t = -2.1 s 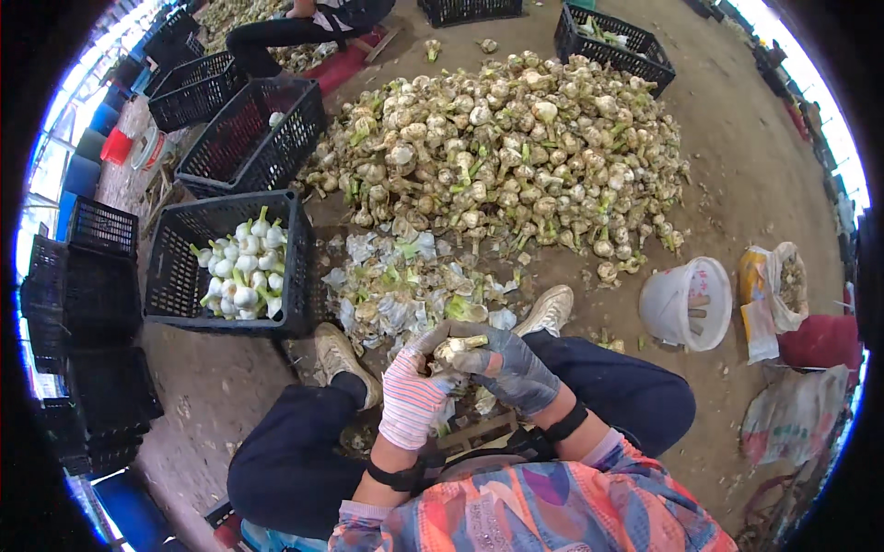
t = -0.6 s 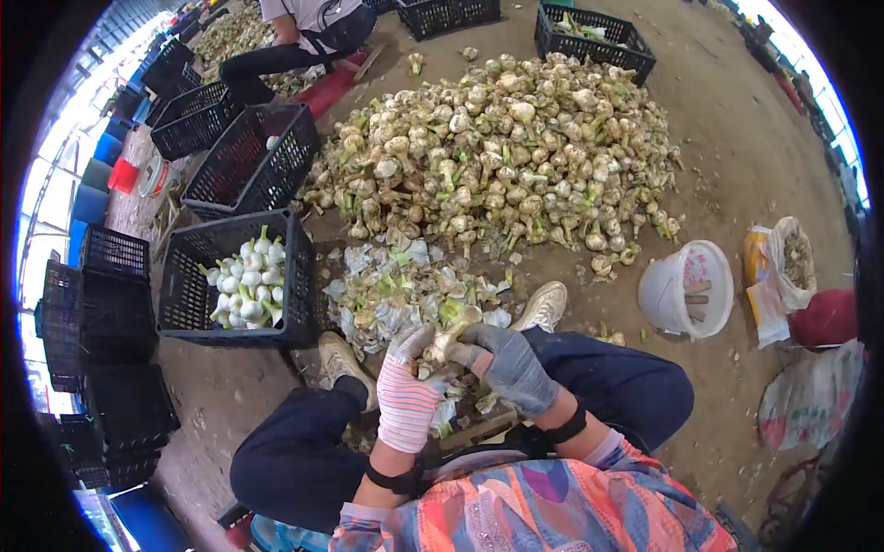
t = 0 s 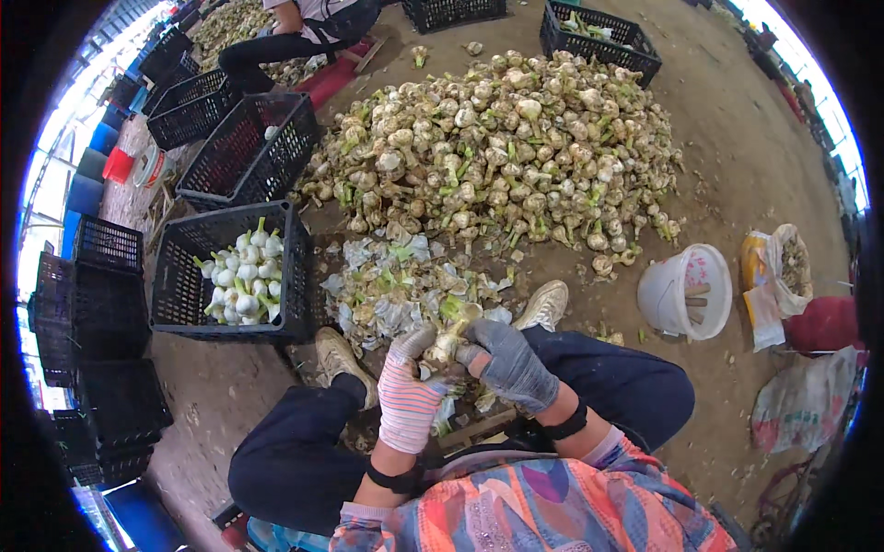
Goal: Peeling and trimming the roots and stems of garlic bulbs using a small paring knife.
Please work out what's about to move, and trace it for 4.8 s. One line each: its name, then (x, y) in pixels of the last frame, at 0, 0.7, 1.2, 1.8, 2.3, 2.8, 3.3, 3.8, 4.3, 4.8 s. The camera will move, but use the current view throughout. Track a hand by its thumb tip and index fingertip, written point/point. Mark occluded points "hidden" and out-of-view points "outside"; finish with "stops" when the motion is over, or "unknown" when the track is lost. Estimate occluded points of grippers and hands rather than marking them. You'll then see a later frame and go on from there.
small garlic bulb with short stem: (446, 344) (438, 355) (450, 364) (454, 344) (460, 337) (455, 339) (453, 338) (446, 356) (435, 356) (452, 365)
left hand: (459, 367)/(425, 330) (408, 342)/(442, 331) (455, 376)/(449, 343) (456, 362)/(446, 331) (412, 340)/(420, 341) (449, 358)/(442, 349) (444, 347)/(447, 323) (443, 354)/(451, 334) (439, 349)/(438, 323) (465, 380)/(433, 316)
right hand: (460, 353)/(461, 336) (457, 355)/(457, 343) (475, 339)/(471, 323) (467, 366)/(465, 326) (471, 360)/(470, 320) (465, 373)/(464, 328) (460, 353)/(458, 327) (470, 377)/(460, 352) (464, 367)/(456, 349) (481, 329)/(474, 312)

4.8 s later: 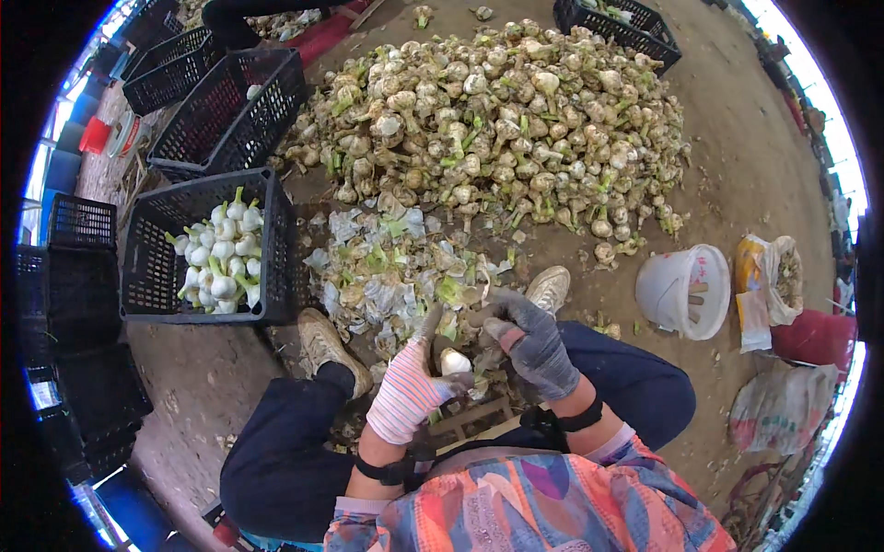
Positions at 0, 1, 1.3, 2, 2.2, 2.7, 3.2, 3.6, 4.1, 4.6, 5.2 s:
small garlic bulb with short stem: (454, 363) (457, 349) (442, 331) (239, 80) hidden hidden hidden hidden hidden hidden hidden
garlic bulb with long pale stem: hidden hidden hidden (471, 204) (446, 253) (436, 305) hidden hidden hidden hidden hidden
left hand: (469, 380)/(433, 308) (453, 367)/(440, 301) (458, 338)/(420, 287) (347, 236)/(343, 222) (429, 291)/(406, 265) (435, 336)/(423, 283) (417, 329)/(417, 290) (563, 329)/(564, 299) (650, 350)/(651, 322) (660, 362)/(661, 335) (645, 346)/(640, 319)
right hand: (489, 327)/(481, 305) (478, 327)/(474, 316) (475, 316)/(476, 292) (466, 202)/(479, 198) (456, 250)/(448, 247) (428, 312)/(429, 300) (458, 321)/(446, 290) (583, 330)/(582, 298) (629, 339)/(632, 308) (627, 343)/(635, 308) (614, 336)/(624, 299)

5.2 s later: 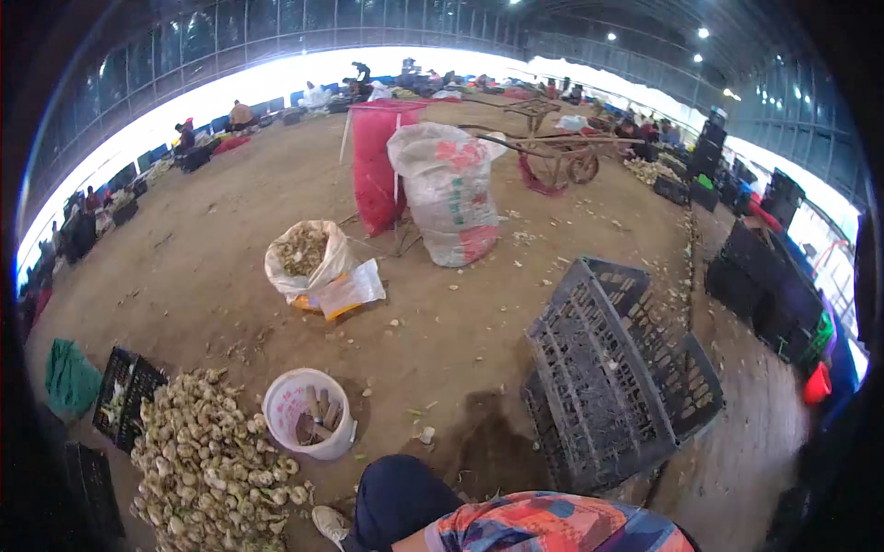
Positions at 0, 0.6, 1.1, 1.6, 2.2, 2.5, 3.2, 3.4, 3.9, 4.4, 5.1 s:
left hand: (310, 551)/(298, 545) outside outside outside outside outside outside outside outside outside outside
right hand: outside/(295, 541) outside outside outside outside outside outside outside outside outside outside

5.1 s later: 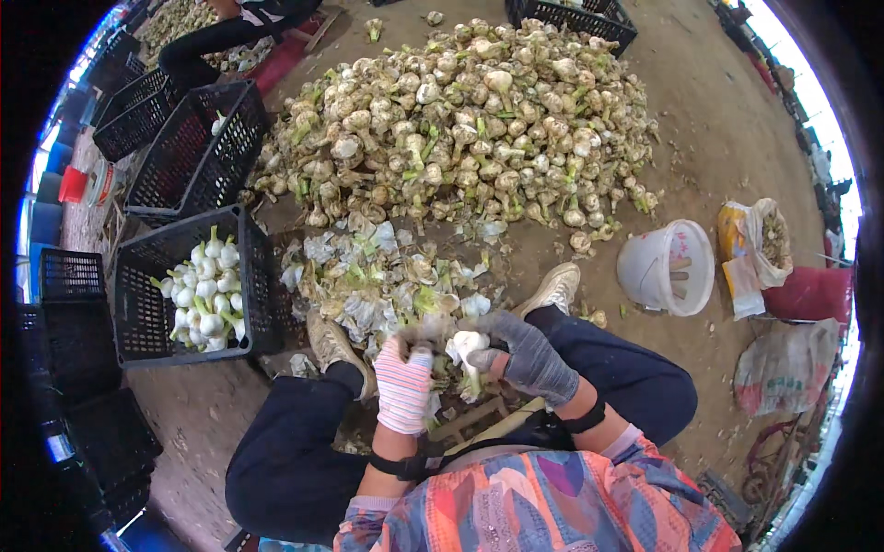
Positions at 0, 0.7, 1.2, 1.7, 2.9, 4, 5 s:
garlic bulb with long pale stem: (468, 346) (463, 346) (457, 344) (464, 349) (183, 175) hidden hidden
garlic bulb with thick green stem: hidden hidden hidden hidden (448, 299) (425, 300) (441, 349)
left hand: (431, 345)/(429, 329) (463, 360)/(430, 315) (457, 365)/(428, 323) (454, 372)/(427, 312) (189, 204)/(197, 199) (436, 311)/(418, 287) (455, 375)/(428, 324)
right hand: (477, 358)/(468, 327) (495, 329)/(493, 314) (486, 364)/(478, 339) (502, 312)/(499, 292) (443, 293)/(445, 275) (455, 298)/(454, 277) (453, 353)/(440, 349)

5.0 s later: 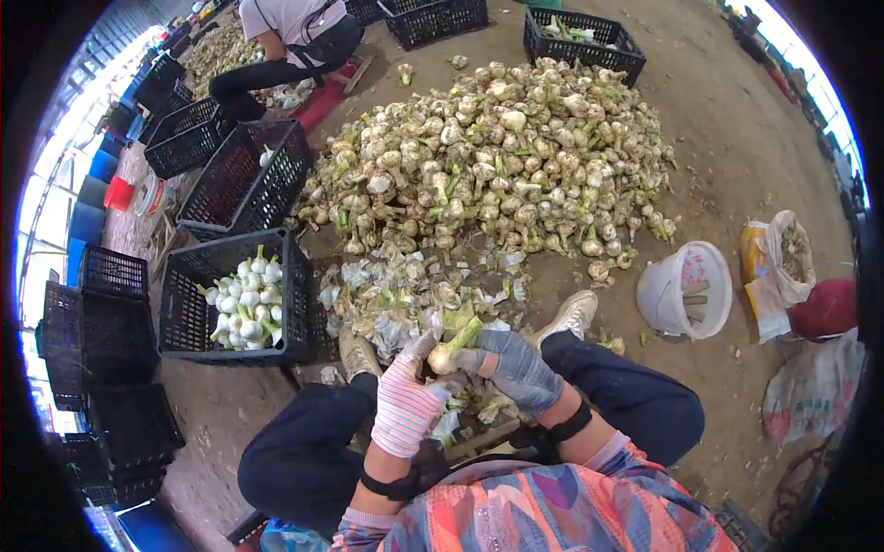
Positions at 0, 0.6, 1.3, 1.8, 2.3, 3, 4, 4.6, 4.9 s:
garlic bulb with thick green stem: (447, 355) (446, 360) (447, 372) (462, 365) (457, 366) (447, 364) (395, 306) (252, 164) (252, 164)
garlic bulb with short green stem: hidden hidden hidden hidden hidden hidden hidden (456, 278) (444, 311)
left hand: (459, 378)/(439, 334) (455, 380)/(436, 345) (440, 390)/(439, 344) (445, 377)/(442, 359) (435, 373)/(438, 363) (427, 371)/(431, 366) (390, 352)/(400, 352) (417, 350)/(423, 352) (416, 344)/(419, 342)
right hand: (456, 356)/(447, 355) (467, 361)/(467, 342) (470, 390)/(469, 357) (468, 376)/(464, 347) (470, 372)/(458, 348) (458, 373)/(450, 348) (401, 319)/(394, 292) (456, 282)/(455, 265) (457, 320)/(451, 304)

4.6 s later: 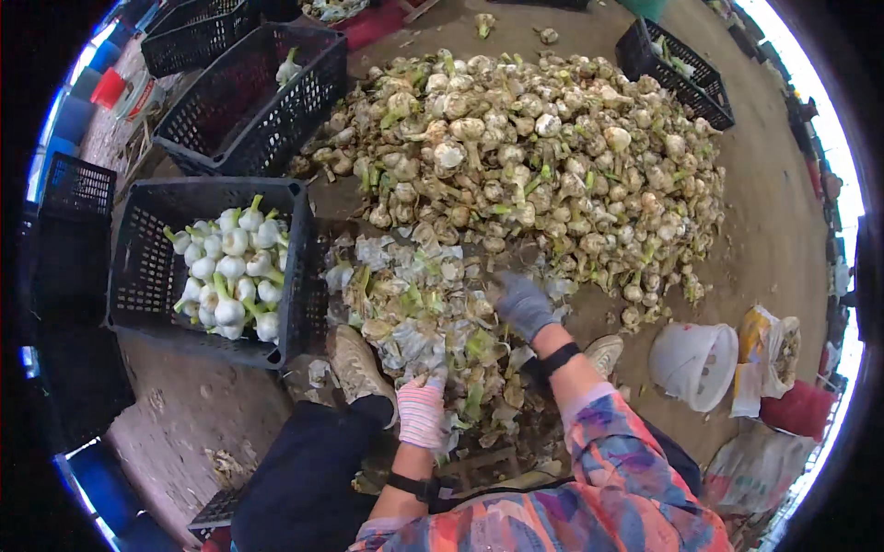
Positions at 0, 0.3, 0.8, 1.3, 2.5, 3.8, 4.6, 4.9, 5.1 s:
garlic bulb with short green stem: (495, 288) (471, 324) (506, 395) (514, 423) (510, 437) (528, 428) (518, 429) stops
left hand: (441, 371)/(444, 373) (442, 366)/(442, 361) (509, 412)/(496, 369) (522, 443)/(505, 398) (509, 444)/(515, 403) (516, 451)/(519, 414) (484, 430)/(495, 421) (489, 425)/(495, 409) (490, 430)/(491, 416)
right hand: (494, 294)/(496, 272) (484, 338)/(480, 316) (518, 407)/(520, 377) (535, 435)/(518, 429) (532, 425)/(533, 408) (537, 438)/(533, 406) (527, 446)/(525, 414) (523, 433)/(521, 403) (519, 441)/(524, 412)

